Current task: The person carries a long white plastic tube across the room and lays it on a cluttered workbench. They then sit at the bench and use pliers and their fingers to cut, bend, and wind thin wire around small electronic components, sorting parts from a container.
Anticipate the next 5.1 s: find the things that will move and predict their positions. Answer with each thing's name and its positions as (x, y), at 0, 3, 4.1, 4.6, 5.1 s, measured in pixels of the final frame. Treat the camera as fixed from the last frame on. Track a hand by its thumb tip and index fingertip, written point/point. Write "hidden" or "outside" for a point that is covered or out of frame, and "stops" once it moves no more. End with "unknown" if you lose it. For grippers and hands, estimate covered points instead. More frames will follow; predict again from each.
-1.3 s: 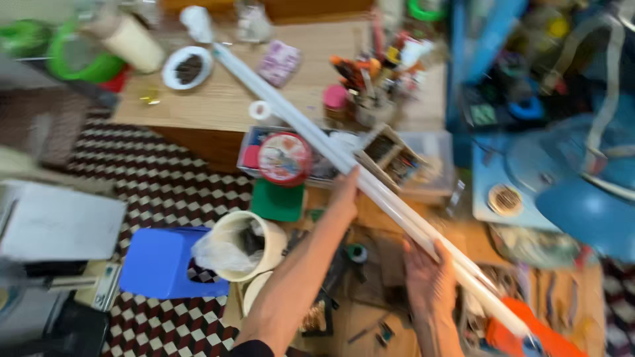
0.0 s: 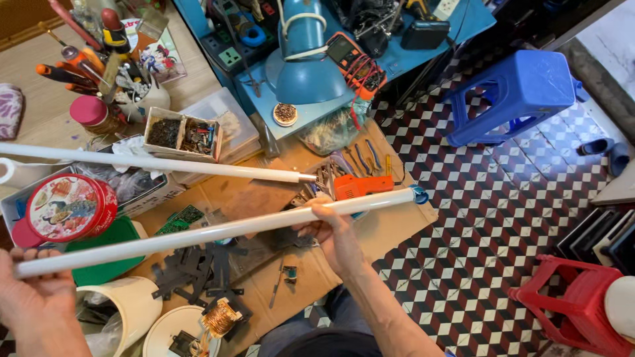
long white tube with blue end caps: (223, 231) outside outside hidden hidden
left hand: outside/(10, 246) outside outside outside outside

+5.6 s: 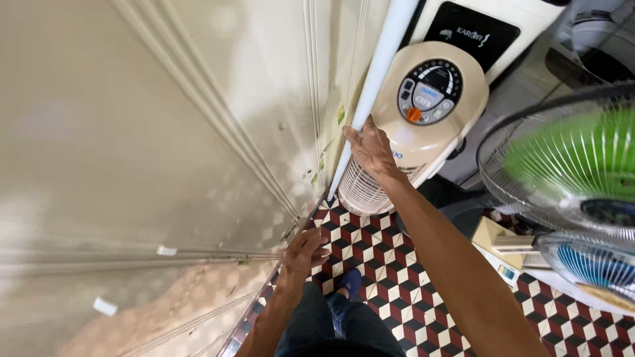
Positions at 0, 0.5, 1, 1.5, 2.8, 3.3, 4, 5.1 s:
long white tube with blue end caps: (367, 99) (362, 86) (363, 77) (362, 85) (356, 94) (351, 91) (357, 74) (357, 74)
left hand: (316, 234)/(320, 231) (319, 206)/(322, 205) (314, 197)/(317, 198) (310, 199)/(313, 201) (306, 214)/(310, 212) (307, 239)/(309, 237) (311, 229)/(315, 229) (421, 289)/(409, 304)
right hand: (347, 129)/(358, 114) (347, 104)/(355, 94) (350, 96)/(356, 92) (350, 101)/(358, 98) (355, 103)/(372, 85) (349, 90)/(357, 86) (355, 94)/(373, 73) (422, 321)/(439, 325)

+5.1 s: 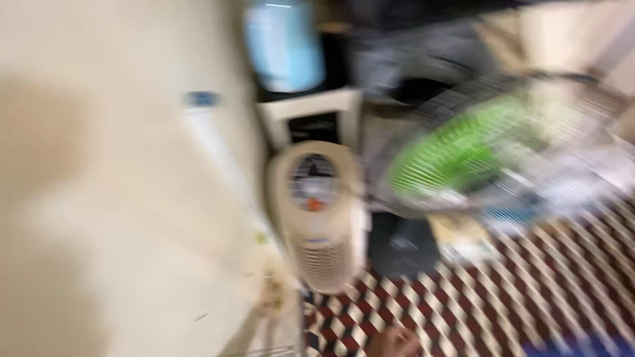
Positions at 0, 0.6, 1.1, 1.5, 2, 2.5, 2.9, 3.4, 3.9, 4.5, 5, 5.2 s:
left hand: (414, 325)/(418, 347) outside unknown
right hand: (436, 353)/(452, 342) outside unknown

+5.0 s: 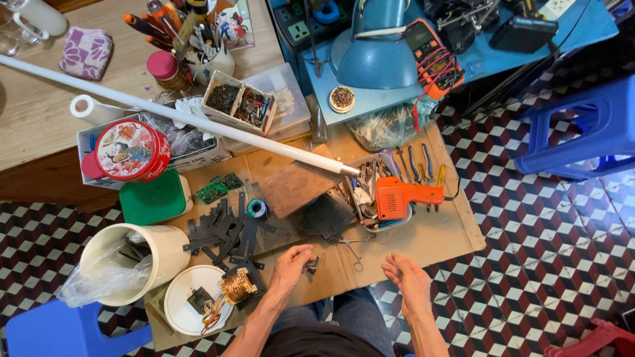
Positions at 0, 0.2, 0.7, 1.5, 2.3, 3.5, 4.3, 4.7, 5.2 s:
long white tube with metal tip: (179, 116) (179, 116) (179, 116) (179, 116) (179, 116) (179, 116) (179, 116) (179, 116) (200, 129)
short piece of thin wire: hidden hidden hidden hidden (369, 130) (361, 129) (363, 134) (373, 171) (366, 183)
left hand: (309, 249)/(312, 245) (306, 251)/(310, 248) (294, 244)/(301, 241) (297, 221)/(303, 219) (363, 133)/(368, 133) (352, 129)/(363, 133) (354, 135)/(364, 140) (333, 186)/(338, 191) (338, 174)/(344, 181)
right hand: (400, 256)/(393, 254) (396, 222)/(390, 221) (365, 92)/(373, 94) (376, 109)/(382, 101) (375, 127)/(378, 124) (367, 134)/(364, 128) (369, 135)/(367, 132) (382, 169)/(383, 168) (373, 184)/(371, 179)

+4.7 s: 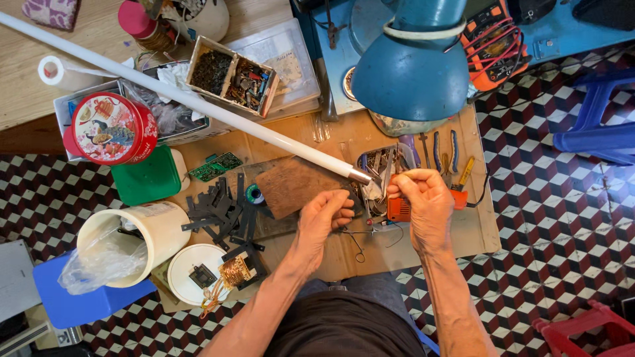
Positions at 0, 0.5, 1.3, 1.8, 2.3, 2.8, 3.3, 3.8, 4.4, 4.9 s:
long white tube with metal tip: (187, 99) (191, 104) (188, 117) (190, 119) (185, 115) (176, 110) (168, 103) (167, 103) stops
short piece of thin wire: (391, 177) (381, 185) (373, 191) (370, 194) (368, 191) (362, 184) (358, 176) (359, 177) (355, 184) (355, 184)
left hand: (341, 191)/(347, 191) (348, 174)/(356, 178) (341, 179)/(349, 178) (342, 182)/(350, 171) (338, 183)/(347, 171) (331, 178)/(340, 169) (327, 170)/(337, 160) (328, 171)/(336, 164) (329, 177)/(336, 180) (333, 171)/(328, 171)
right hand: (402, 176)/(404, 173) (389, 188)/(387, 181) (382, 194)/(377, 190) (378, 195)/(380, 187) (376, 190)/(381, 180) (371, 181)/(374, 171) (365, 174)/(369, 164) (366, 173)/(369, 164) (362, 180)/(365, 172) (362, 181)/(364, 173)

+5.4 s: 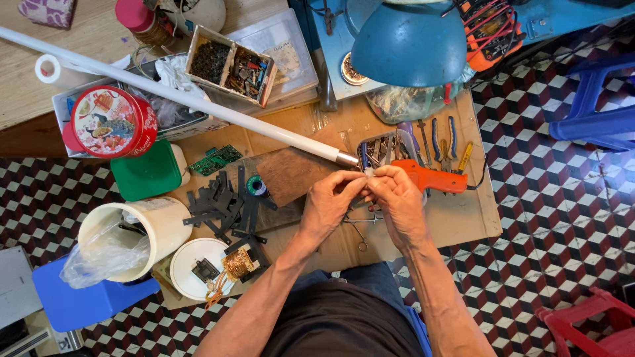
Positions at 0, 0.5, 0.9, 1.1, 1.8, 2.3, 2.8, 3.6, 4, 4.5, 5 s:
small steel scissors: (359, 229) (359, 229) (359, 229) (359, 229) (359, 232) (360, 232) (365, 235) (353, 275) stops
short piece of thin wire: (367, 178) (338, 206) (333, 212) (334, 212) hidden hidden hidden (354, 232) (357, 229) (360, 234) (359, 217)
left hand: (360, 181)/(362, 175) (333, 209)/(338, 207) (323, 215)/(332, 216) (324, 214)/(335, 216) (309, 220)/(313, 210) (309, 231)/(312, 220) (309, 236)/(313, 224) (344, 231)/(347, 211) (348, 235)/(355, 222) (351, 240)/(359, 231) (339, 217)/(341, 213)
right hand: (375, 180)/(376, 172) (369, 239)/(366, 236) (373, 250)/(374, 247) (375, 247)/(375, 244) (365, 249)/(373, 229) (364, 248)/(369, 237) (361, 243)/(368, 235) (353, 242)/(356, 237) (362, 234)/(356, 230) (368, 237)/(358, 236) (382, 218)/(375, 215)

